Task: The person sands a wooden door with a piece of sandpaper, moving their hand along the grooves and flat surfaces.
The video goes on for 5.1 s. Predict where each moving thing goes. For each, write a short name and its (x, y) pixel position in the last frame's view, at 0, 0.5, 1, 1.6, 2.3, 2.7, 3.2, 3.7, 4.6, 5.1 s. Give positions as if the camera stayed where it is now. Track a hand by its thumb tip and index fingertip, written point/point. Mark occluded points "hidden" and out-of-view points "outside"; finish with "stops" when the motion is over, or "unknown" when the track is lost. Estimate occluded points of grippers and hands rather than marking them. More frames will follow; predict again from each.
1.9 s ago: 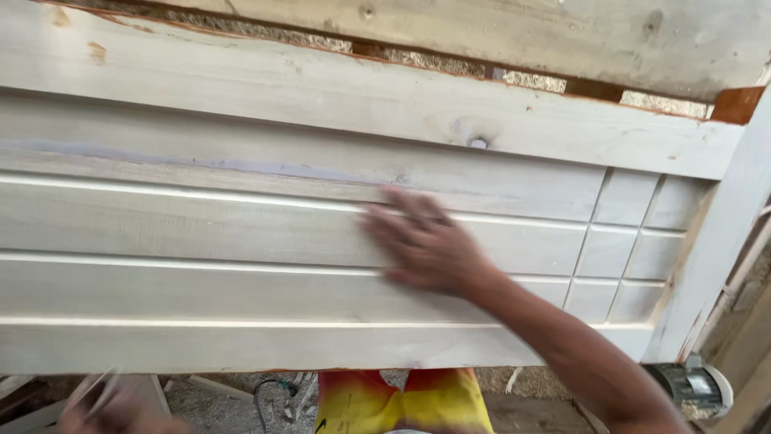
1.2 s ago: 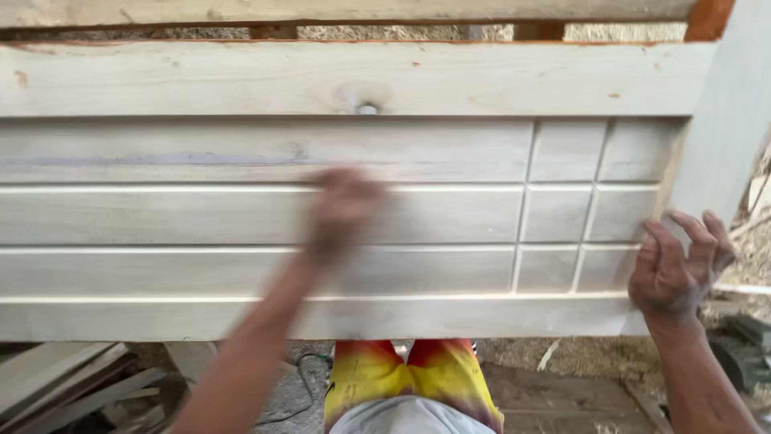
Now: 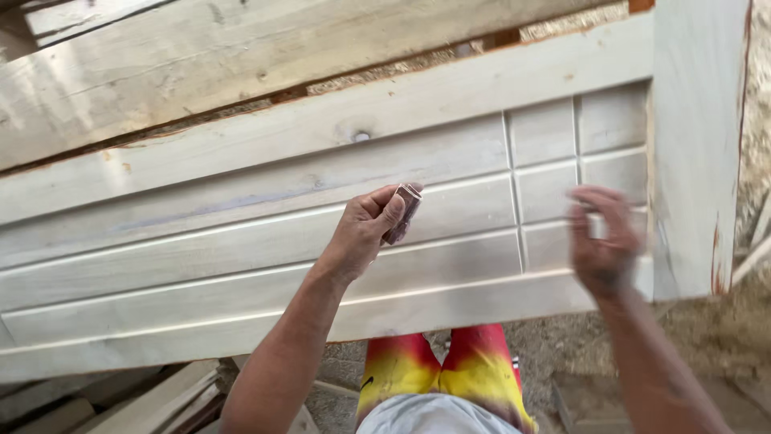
folded reddish-brown sandpaper: (405, 211) (413, 256) (468, 179) (473, 184) hidden hidden (232, 242) (166, 243) (67, 244) (96, 236)
small gray sandpaper pad: (596, 225) (586, 193) (577, 165) (570, 170) (581, 161) (591, 170) hidden hidden hidden (423, 215)
left hand: (403, 198)/(417, 194) (419, 236)/(422, 238) (440, 190)/(446, 183) (444, 192)/(448, 192) (453, 188)/(459, 182) (411, 195)/(419, 188) (363, 206)/(365, 201) (288, 232)/(291, 233) (141, 233)/(147, 235) (118, 236)/(116, 240)
right hand: (572, 204)/(570, 197) (449, 253)/(445, 241) (579, 169)/(581, 170) (576, 168)/(575, 171) (581, 172)/(581, 171) (594, 168)/(591, 166) (591, 181)/(589, 176) unknown

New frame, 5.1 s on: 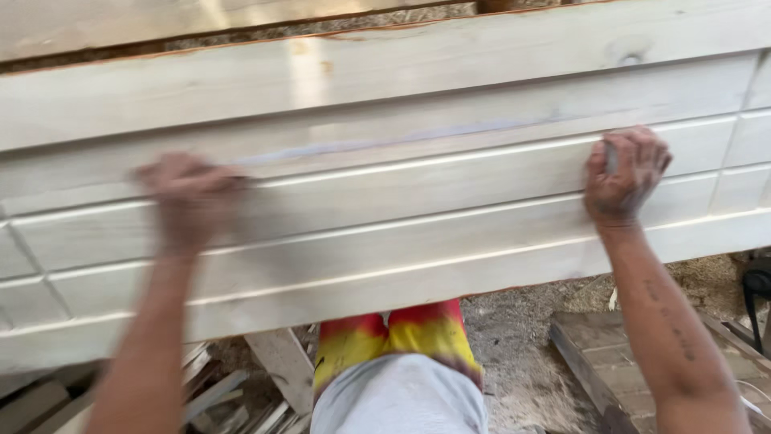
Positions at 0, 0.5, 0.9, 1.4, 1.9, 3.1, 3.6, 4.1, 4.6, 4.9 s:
folded reddish-brown sandpaper: (239, 181) (295, 188) (341, 193) (212, 212) (100, 228) (164, 278) hidden hidden hidden hidden
small gray sandpaper pad: (610, 158) (671, 150) (660, 153) (515, 187) (381, 225) hidden (430, 266) (575, 228) (488, 250) (479, 241)
left hand: (267, 180)/(260, 186) (420, 155)/(420, 154) (412, 175)/(407, 179) (332, 201)/(334, 203) (204, 202)/(204, 209) (151, 283)/(154, 282) (358, 250)/(353, 260) (392, 229)/(387, 229) (241, 258)/(241, 259) (216, 263)/(220, 266)
right hand: (602, 142)/(604, 142) (663, 144)/(671, 133) (660, 145)/(660, 139) (511, 193)/(514, 171) (373, 217)/(373, 196) (286, 293)/(281, 265) (422, 258)/(427, 241) (573, 235)/(575, 217) (477, 245)/(482, 233) (472, 233)/(470, 225)

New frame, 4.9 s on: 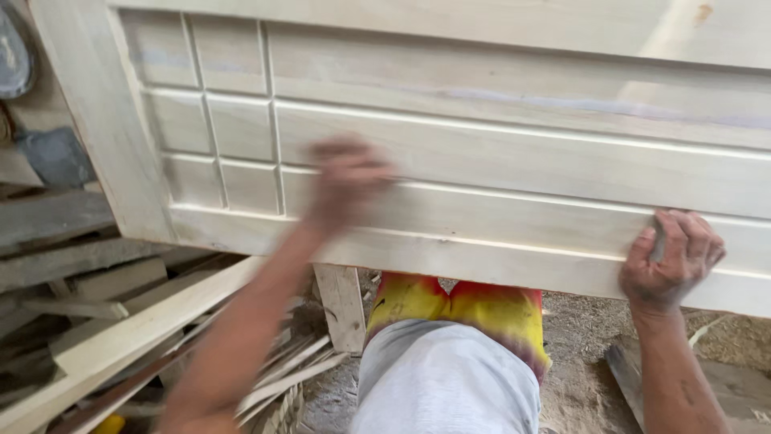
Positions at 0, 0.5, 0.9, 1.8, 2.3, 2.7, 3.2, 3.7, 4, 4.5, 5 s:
folded reddish-brown sandpaper: hidden (343, 214) hidden hidden hidden hidden (214, 199) (261, 298) (231, 236) (220, 220) (270, 160)
left hand: (400, 172)/(399, 175) (362, 199)/(373, 198) outside outside (754, 234)/(757, 232) (584, 196)/(587, 197) (216, 194)/(214, 182) (258, 298)/(262, 292) (231, 240)/(235, 234) (225, 223)/(227, 219) (268, 146)/(270, 137)
right hand: (652, 231)/(651, 222) (682, 267)/(700, 246) outside outside outside (719, 229)/(733, 206) (372, 192)/(345, 171) (395, 201)/(366, 204) (341, 195)/(311, 175) (364, 211)/(317, 206) (477, 105)/(469, 90)

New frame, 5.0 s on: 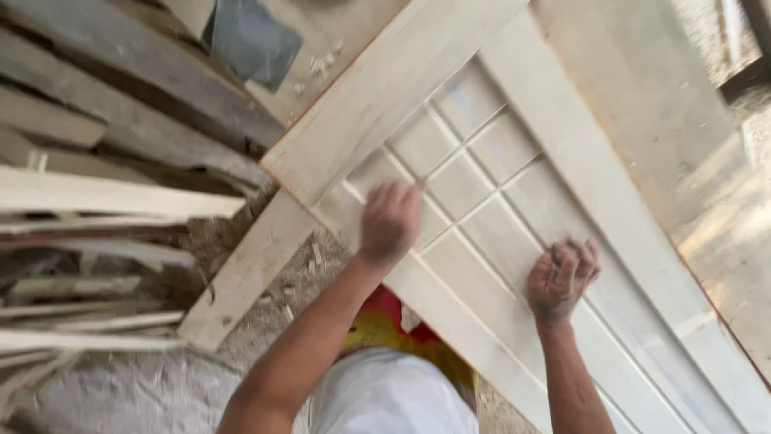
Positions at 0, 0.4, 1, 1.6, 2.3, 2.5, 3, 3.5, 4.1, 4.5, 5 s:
folded reddish-brown sandpaper: (418, 187) (338, 156) (343, 177) (400, 194) (462, 152) (445, 128) (440, 130) (454, 138) (473, 164) (408, 166) (402, 168)
left hand: (428, 180)/(431, 174) (355, 148)/(358, 147) (337, 177)/(337, 178) (399, 190)/(398, 184) (353, 113)/(350, 110) (353, 113)/(350, 111) (356, 115)/(355, 114) (371, 119)/(365, 118) (364, 114)/(361, 116) (360, 116)/(359, 115) (358, 119)/(357, 119)
right hand: (551, 257)/(557, 248) (526, 247)/(543, 220) (440, 168)/(447, 131) (448, 185)/(445, 175) (464, 150)/(459, 142) (458, 148)/(448, 130) (449, 145)/(442, 130) (467, 161)/(458, 143) (483, 170)/(472, 156) (429, 192)/(417, 173) (429, 195)/(413, 175)

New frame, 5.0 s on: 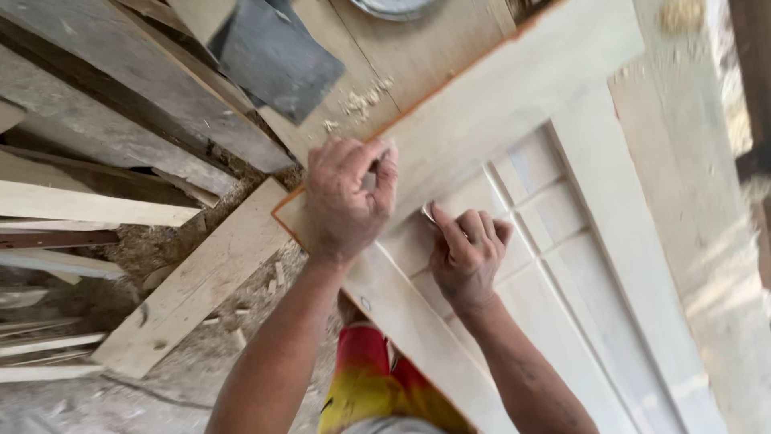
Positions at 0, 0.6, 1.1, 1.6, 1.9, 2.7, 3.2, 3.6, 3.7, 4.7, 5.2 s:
folded reddish-brown sandpaper: (430, 213) (429, 216) (519, 346) (564, 400) (505, 349) (518, 243) (528, 164) (551, 128) (567, 123) (525, 304) (536, 277)
small gray sandpaper pad: (370, 178) (369, 179) (366, 173) (376, 192) hidden hidden hidden (623, 314) hidden hidden hidden
left hand: (394, 155)/(390, 149) (392, 152)/(388, 148) (390, 153)/(387, 147) (417, 175)/(412, 177) (520, 371)/(518, 343) (553, 264)/(550, 263) (523, 170)/(529, 149) (554, 139)/(560, 130) (557, 137)/(560, 130) (547, 331)/(542, 306) (557, 288)/(559, 275)
right hand: (456, 251)/(445, 228) (446, 246)/(443, 227) (505, 324)/(505, 312) (553, 400)/(562, 391) (491, 393)/(516, 362) (543, 362)/(560, 348) (502, 182)/(549, 134) (620, 288)/(622, 286) (615, 297)/(617, 294) (552, 311)/(541, 279) (561, 268)/(553, 269)

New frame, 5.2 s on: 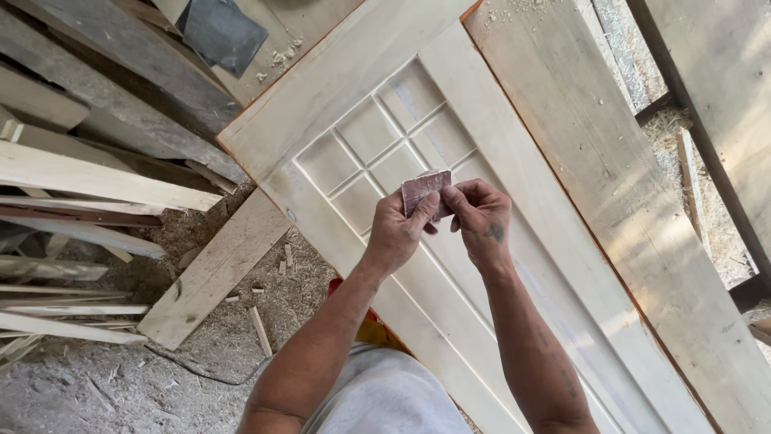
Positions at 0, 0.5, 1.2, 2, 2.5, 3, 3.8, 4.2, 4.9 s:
folded reddish-brown sandpaper: (426, 194) (428, 121) (416, 94) (415, 101) (453, 123) (444, 131) (434, 115) (433, 106) (429, 103)
left hand: (435, 195)/(441, 189) (434, 129)/(434, 103) (433, 106)/(419, 83) (429, 102)/(418, 79) (452, 113)/(453, 113) (436, 119)/(439, 123) (383, 10)/outside (383, 9)/(370, 15) (381, 9)/(366, 12)
right hand: (448, 188)/(447, 193) (532, 154)/(534, 156) (524, 149)/(525, 149) (523, 150)/(523, 149) (498, 144)/(505, 126) (450, 143)/(462, 130) (436, 121)/(440, 87) (437, 116)/(439, 86) (436, 107)/(433, 79)

